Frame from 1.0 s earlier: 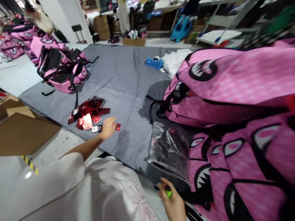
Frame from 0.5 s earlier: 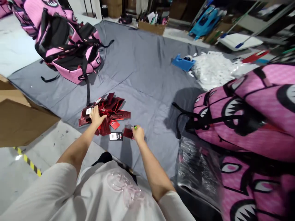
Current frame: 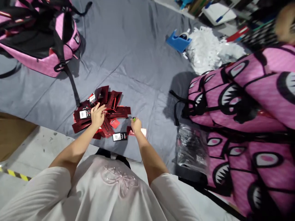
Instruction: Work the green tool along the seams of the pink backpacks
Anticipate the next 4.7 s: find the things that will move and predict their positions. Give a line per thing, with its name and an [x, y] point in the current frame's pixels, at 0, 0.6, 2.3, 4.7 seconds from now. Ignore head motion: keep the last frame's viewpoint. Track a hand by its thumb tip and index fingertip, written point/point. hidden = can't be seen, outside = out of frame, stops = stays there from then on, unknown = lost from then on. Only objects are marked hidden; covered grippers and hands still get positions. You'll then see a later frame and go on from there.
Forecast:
green-handled tool: [134, 119] [138, 119] outside outside
bunch of red hang tags: [100, 112] [129, 123] outside outside
clear plastic bag of parts: [192, 147] [192, 147] outside outside
left hand: [103, 113]/[107, 109] [129, 124]/[133, 123] [217, 200]/[201, 190] outside
right hand: [131, 119]/[132, 120] [137, 120]/[136, 119] outside outside

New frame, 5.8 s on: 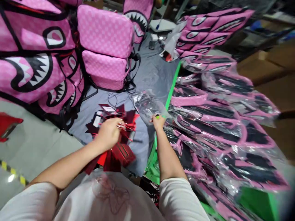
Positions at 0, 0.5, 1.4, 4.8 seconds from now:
green-handled tool: hidden hidden [157, 158] [144, 151]
bunch of red hang tags: [114, 138] [157, 146] [144, 108] hidden
clear plastic bag of parts: [154, 122] [147, 108] stops
left hand: [120, 126]/[124, 129] [170, 131]/[176, 130] [153, 107]/[154, 106] unknown

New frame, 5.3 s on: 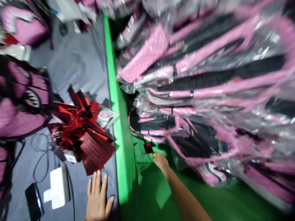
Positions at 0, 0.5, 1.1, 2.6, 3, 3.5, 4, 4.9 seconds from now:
green-handled tool: [154, 155] [147, 195] [42, 134] [65, 194] [75, 184] [74, 143] [68, 132] [38, 141]
bunch of red hang tags: [81, 129] [81, 129] [81, 129] [81, 129] [81, 129] [80, 129] [81, 127] [70, 135]
black smartphone: [34, 201] [34, 201] [34, 203] [51, 180] [66, 179] [69, 181] stops
white power bank: [59, 187] [59, 187] [59, 187] [68, 174] [74, 164] [79, 164] stops
small red hang tag set: [149, 148] [114, 179] [45, 141] hidden hidden hidden hidden hidden
left hand: [108, 194]/[106, 178] [108, 194]/[105, 175] [35, 214]/[23, 210] [58, 187]/[51, 176] [74, 188]/[64, 177] [53, 194]/[46, 184] [64, 188]/[57, 165] [66, 189]/[58, 168]
right hand: [149, 152]/[153, 156] [130, 192]/[140, 193] [38, 138]/[48, 135] [62, 202]/[66, 174] [76, 189]/[71, 167] [61, 146]/[76, 133] [62, 130]/[67, 132] [36, 136]/[42, 141]

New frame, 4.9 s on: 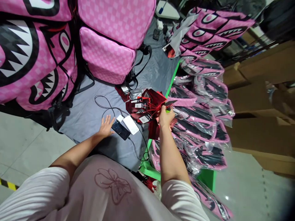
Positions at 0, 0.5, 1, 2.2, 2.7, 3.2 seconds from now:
green-handled tool: [168, 110] [195, 120] [202, 154] [203, 138] [209, 134] [195, 123]
bunch of red hang tags: [148, 109] [163, 116] [176, 134] [188, 125] [194, 123] [176, 111]
clear plastic bag of parts: [136, 95] [136, 95] [136, 95] [136, 95] [159, 91] [160, 78]
red hang tag set with white label: [123, 92] [123, 92] [122, 90] [124, 103] [131, 103] [131, 103]
left hand: [113, 133]/[114, 118] [119, 109]/[122, 107] [130, 102]/[129, 104] [137, 113]/[136, 112] [149, 111]/[148, 109] [145, 69]/[147, 69]
right hand: [163, 106]/[162, 109] [186, 112]/[183, 116] [188, 141]/[184, 147] [197, 127]/[190, 132] [203, 125]/[197, 130] [190, 114]/[185, 118]

